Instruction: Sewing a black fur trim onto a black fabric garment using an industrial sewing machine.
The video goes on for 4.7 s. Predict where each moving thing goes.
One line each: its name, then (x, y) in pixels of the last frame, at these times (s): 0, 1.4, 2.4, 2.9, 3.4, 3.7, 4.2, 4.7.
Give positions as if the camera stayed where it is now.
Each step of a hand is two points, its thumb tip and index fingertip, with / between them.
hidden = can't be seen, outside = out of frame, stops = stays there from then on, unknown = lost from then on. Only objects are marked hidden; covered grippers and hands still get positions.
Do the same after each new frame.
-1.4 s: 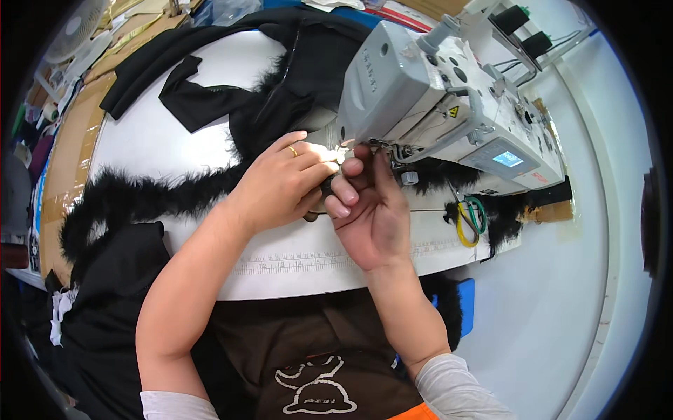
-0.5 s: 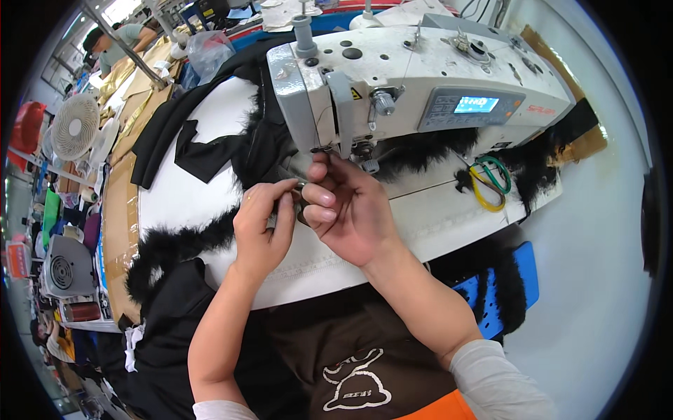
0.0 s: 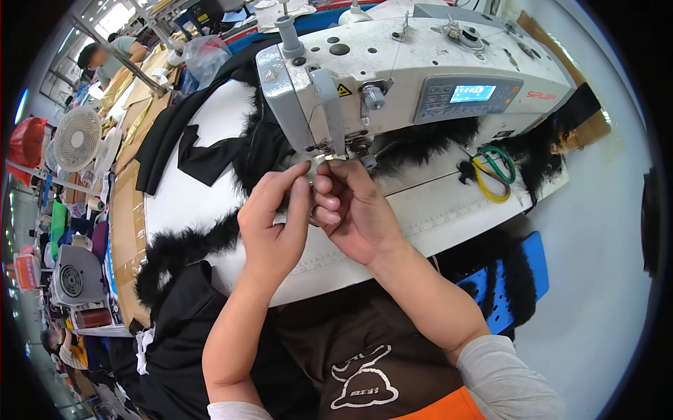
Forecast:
scissors with yellow and green handles: (488, 169) (488, 169) (488, 169) (488, 169) (488, 169) (488, 169) (489, 172) (470, 215)
left hand: (302, 186)/(303, 170) (321, 237)/(313, 244) (328, 188)/(322, 160) (346, 199)/(353, 180) (349, 192)/(351, 171) (375, 208)/(387, 193) (378, 216)/(385, 206) (384, 216)/(388, 209)
right hand: (336, 160)/(325, 170) (317, 162)/(310, 188) (351, 159)/(351, 177) (450, 197)/(456, 218) (460, 212)/(465, 233) (450, 236)/(459, 250) (509, 191)/(503, 160) (478, 224)/(477, 198)

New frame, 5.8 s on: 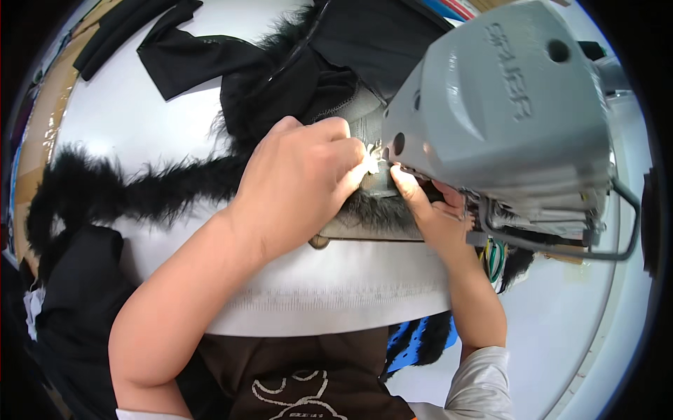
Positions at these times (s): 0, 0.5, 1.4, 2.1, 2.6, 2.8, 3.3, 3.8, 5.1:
black fabric garment: (310, 68) (310, 68) (310, 68) (310, 68) (310, 68) (310, 68) (307, 69) (300, 74) (297, 74)
black fur trim strip: (200, 181) (200, 181) (200, 181) (200, 181) (200, 181) (200, 181) (162, 181) (165, 181) (151, 185)
left hand: (355, 165)/(345, 168) (341, 175)/(342, 180) (350, 177)/(349, 184) (355, 173)/(352, 174) (354, 197)/(368, 188) (345, 192)/(354, 175) (335, 190)/(347, 171) (330, 193)/(347, 170) (272, 186)/(320, 156)
right hand: (400, 185)/(407, 166) (405, 184)/(410, 168) (399, 182)/(404, 168) (385, 183)/(391, 174) (416, 204)/(424, 188) (428, 216)/(435, 209) (425, 210)/(428, 174) (420, 201)/(414, 174) (403, 201)/(398, 181)

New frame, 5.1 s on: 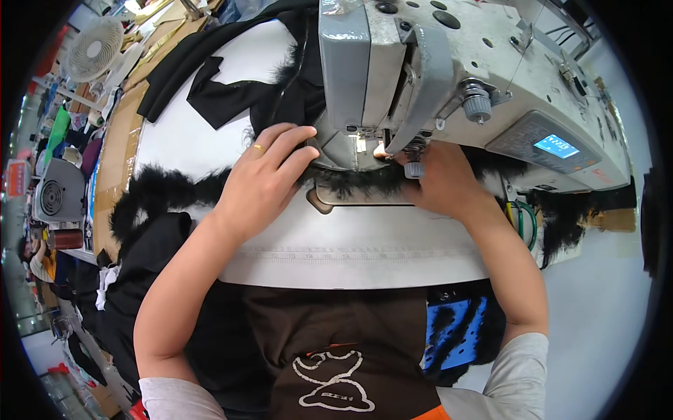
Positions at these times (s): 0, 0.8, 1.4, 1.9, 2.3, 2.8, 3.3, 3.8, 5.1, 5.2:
black fabric garment: (292, 97) (291, 112) (294, 104) (297, 106) (302, 108) (303, 104) (297, 102) (289, 108) (298, 109) (299, 108)
black fur trim strip: (210, 187) (213, 189) (214, 186) (226, 176) (231, 175) stops
left hand: (293, 178)/(317, 149) (311, 192)/(330, 170) (309, 172)/(324, 155) (321, 172)/(341, 154) (325, 175)/(346, 155) (321, 169)/(342, 149) (314, 161)/(332, 146) (325, 178)/(348, 159) (323, 185)/(350, 162) (321, 184)/(346, 161)
right hand: (411, 177)/(402, 160) (406, 174)/(383, 166) (409, 173)/(410, 172) (427, 178)/(409, 158) (438, 181)/(414, 163) (436, 189)/(410, 167) (431, 192)/(405, 165) (428, 187)/(399, 162) (427, 176)/(417, 170) (426, 176)/(416, 169)

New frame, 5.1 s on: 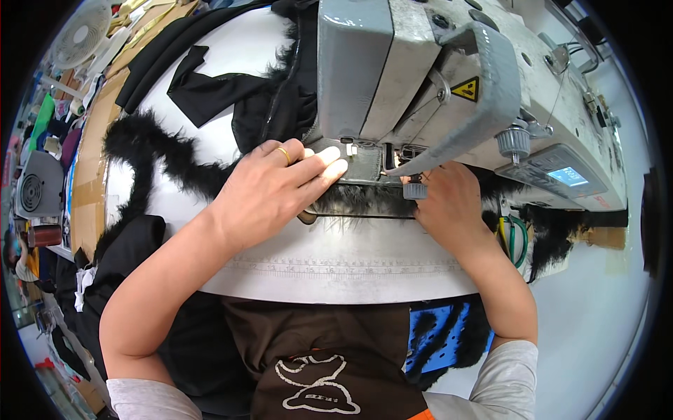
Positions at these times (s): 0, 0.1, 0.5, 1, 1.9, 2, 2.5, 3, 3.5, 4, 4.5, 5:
black fabric garment: (284, 105) (286, 104) (282, 103) (295, 89) (293, 98) (296, 105) (291, 111) (295, 108) (300, 102) (307, 99) (300, 99) (321, 66)
black fur trim strip: (208, 181) (210, 179) (208, 179) (203, 176) (208, 167) (206, 173) (200, 173) (206, 164) (200, 158) (205, 158) (246, 193) (251, 192)
left hand: (307, 190)/(337, 166) (305, 189)/(333, 165) (303, 187)/(334, 164) (303, 184)/(337, 162) (304, 183)/(328, 161) (304, 192)/(329, 167) (284, 193)/(312, 161) (297, 189)/(332, 162) (297, 179)/(325, 162) (298, 176)/(336, 156) (233, 156)/(231, 131) (291, 76)/(295, 51)
right hand: (418, 185)/(409, 178) (418, 185)/(408, 177) (423, 184)/(406, 168) (420, 186)/(437, 197) (412, 187)/(397, 174) (417, 192)/(404, 179) (416, 198)/(404, 185) (429, 191)/(404, 168) (434, 196)/(409, 174) (434, 192)/(416, 177) (418, 201)/(378, 165) (400, 217)/(369, 186)

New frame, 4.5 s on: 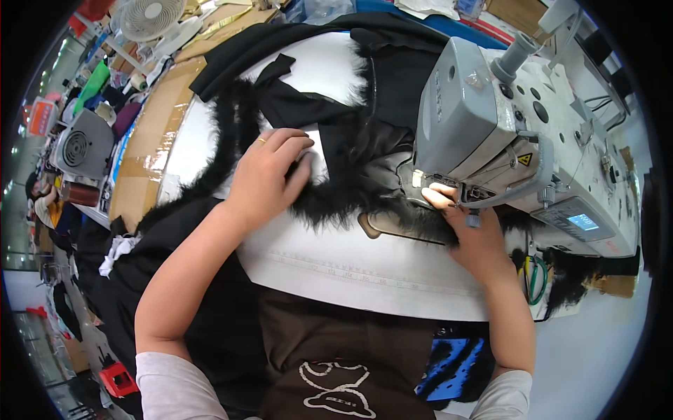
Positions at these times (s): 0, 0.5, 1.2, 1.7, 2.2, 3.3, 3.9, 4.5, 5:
black fabric garment: (379, 128) (394, 99) (391, 100) (343, 100) (360, 111) (375, 120) (383, 115) (387, 114) (387, 122)
black fur trim strip: (316, 202) (317, 201) (311, 197) (306, 194) (280, 158) (299, 162) (300, 160) (301, 159) (309, 161)
left hand: (311, 165)/(315, 143) (361, 102)/(367, 79) (389, 91)/(366, 89) (290, 118)/(273, 119) (355, 206)/(387, 184) (373, 203)/(397, 190) (374, 199)/(398, 186) (376, 197)/(398, 182) (379, 208)/(401, 193)
right hand: (460, 235)/(434, 198) (443, 247)/(424, 215) (437, 248)/(424, 219) (437, 238)/(418, 205) (445, 232)/(429, 197) (469, 229)/(454, 199) (469, 235)/(461, 209) (469, 237)/(463, 212) (473, 231)/(442, 205)

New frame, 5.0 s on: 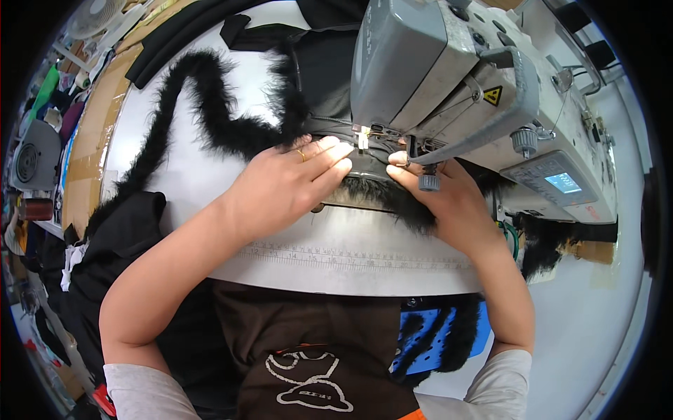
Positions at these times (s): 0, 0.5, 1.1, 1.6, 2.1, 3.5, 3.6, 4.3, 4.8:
black fabric garment: (324, 84) (324, 79) (326, 73) (331, 71) (334, 72) (328, 69) (328, 70) (323, 59) (334, 68)
black fur trim strip: (240, 136) (244, 142) (243, 140) (246, 136) (249, 137) (230, 112) (236, 117) (256, 126) (257, 125)
left hand: (321, 179)/(344, 160) (320, 187)/(340, 167) (319, 172)/(335, 159) (318, 177)/(337, 162) (318, 175)/(330, 163) (296, 156)/(311, 146) (304, 162)/(320, 152) (320, 177)/(332, 166) (325, 168)/(335, 158)
right hand: (432, 197)/(393, 170) (435, 193)/(412, 173) (447, 187)/(417, 158) (450, 195)/(422, 161) (450, 197)/(423, 162) (406, 184)/(392, 168) (414, 185)/(401, 172) (433, 190)/(413, 162) (437, 192)/(418, 168)

